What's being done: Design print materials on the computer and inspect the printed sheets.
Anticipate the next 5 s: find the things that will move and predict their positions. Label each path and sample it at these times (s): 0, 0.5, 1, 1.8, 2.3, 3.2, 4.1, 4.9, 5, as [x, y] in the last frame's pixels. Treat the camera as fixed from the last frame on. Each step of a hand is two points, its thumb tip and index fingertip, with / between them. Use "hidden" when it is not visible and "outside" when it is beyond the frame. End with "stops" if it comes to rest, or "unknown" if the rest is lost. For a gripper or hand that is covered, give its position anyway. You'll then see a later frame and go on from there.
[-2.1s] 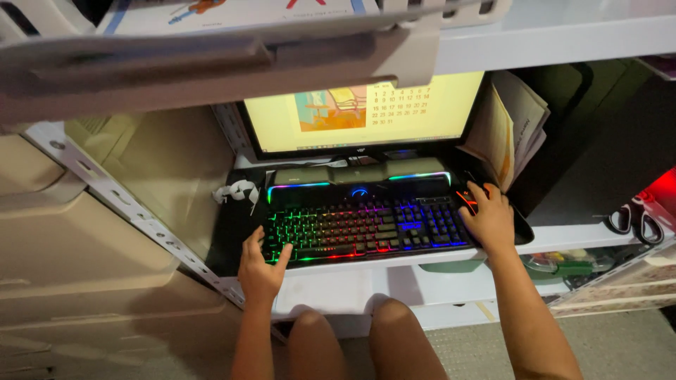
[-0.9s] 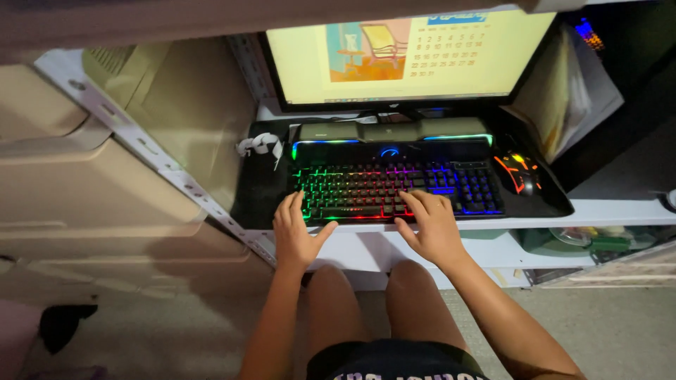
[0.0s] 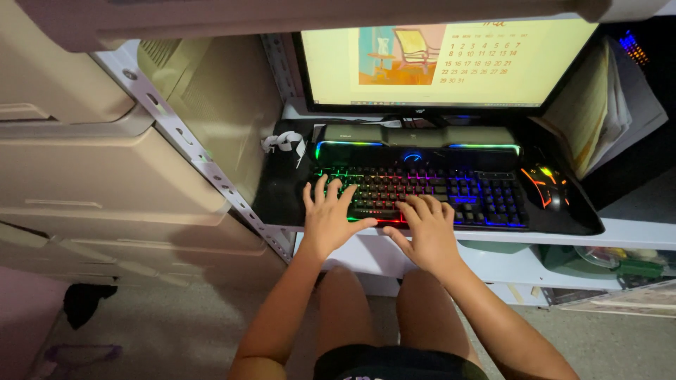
left hand: [376, 223]/[352, 188] [367, 226]/[345, 194] [317, 191]/[296, 175] [305, 185]/[296, 180] stops
right hand: [386, 230]/[397, 204] [364, 210]/[369, 189] [520, 208]/[533, 192] [529, 193]/[540, 167] [526, 189]/[537, 165] stops

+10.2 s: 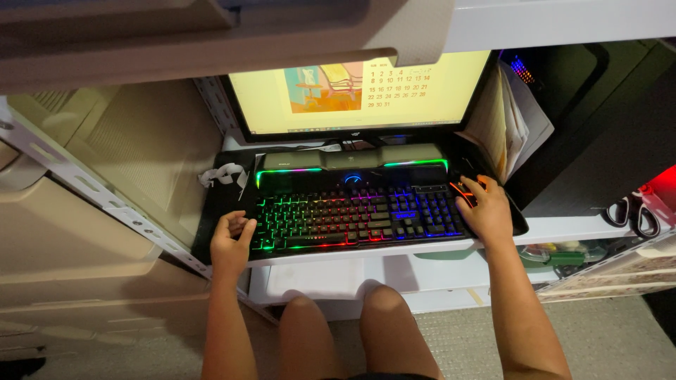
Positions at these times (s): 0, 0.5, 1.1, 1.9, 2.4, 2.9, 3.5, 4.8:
left hand: [255, 222]/[244, 216] [254, 223]/[243, 216] [254, 222]/[243, 217] [254, 223]/[243, 217] [254, 223]/[243, 217] [253, 223]/[243, 216] [267, 237]/[244, 221] [270, 223]/[226, 205]

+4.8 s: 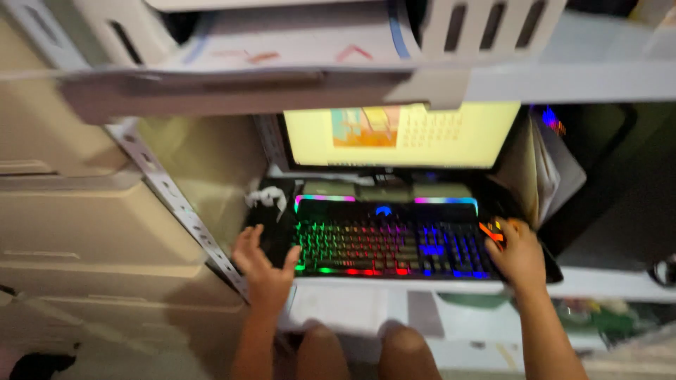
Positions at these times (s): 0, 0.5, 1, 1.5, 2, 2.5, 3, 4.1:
black backlit gaming mouse: [497, 234] [497, 222] [501, 229] [513, 245] stops
stack of printed alphabet worksheets: hidden hidden hidden [207, 333] [371, 285] [428, 281] [497, 296] [438, 314]
right hand: [490, 240]/[497, 217] [486, 227]/[494, 205] [493, 226]/[503, 207] [406, 261]/[399, 240] [435, 281]/[437, 281] [475, 283]/[477, 285] [531, 293]/[539, 294] [487, 307]/[488, 306]

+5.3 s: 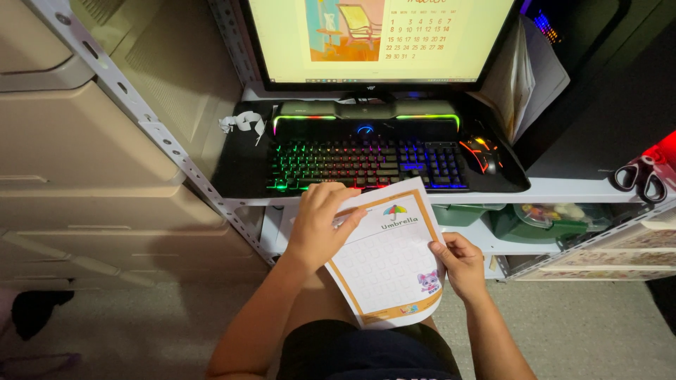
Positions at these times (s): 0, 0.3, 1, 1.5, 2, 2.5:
stack of printed alphabet worksheets: [386, 253] [386, 256] [386, 267] [386, 269] [385, 272] [371, 265]
left hand: [363, 211]/[358, 191] [370, 218]/[374, 202] [377, 225]/[372, 198] [373, 224]/[376, 210] [372, 230]/[371, 216] [362, 225]/[363, 219]
right hand: [433, 241]/[431, 238] [431, 243]/[437, 225] [419, 255]/[421, 240] [419, 257]/[419, 242] [417, 259]/[415, 245] [412, 263]/[411, 240]

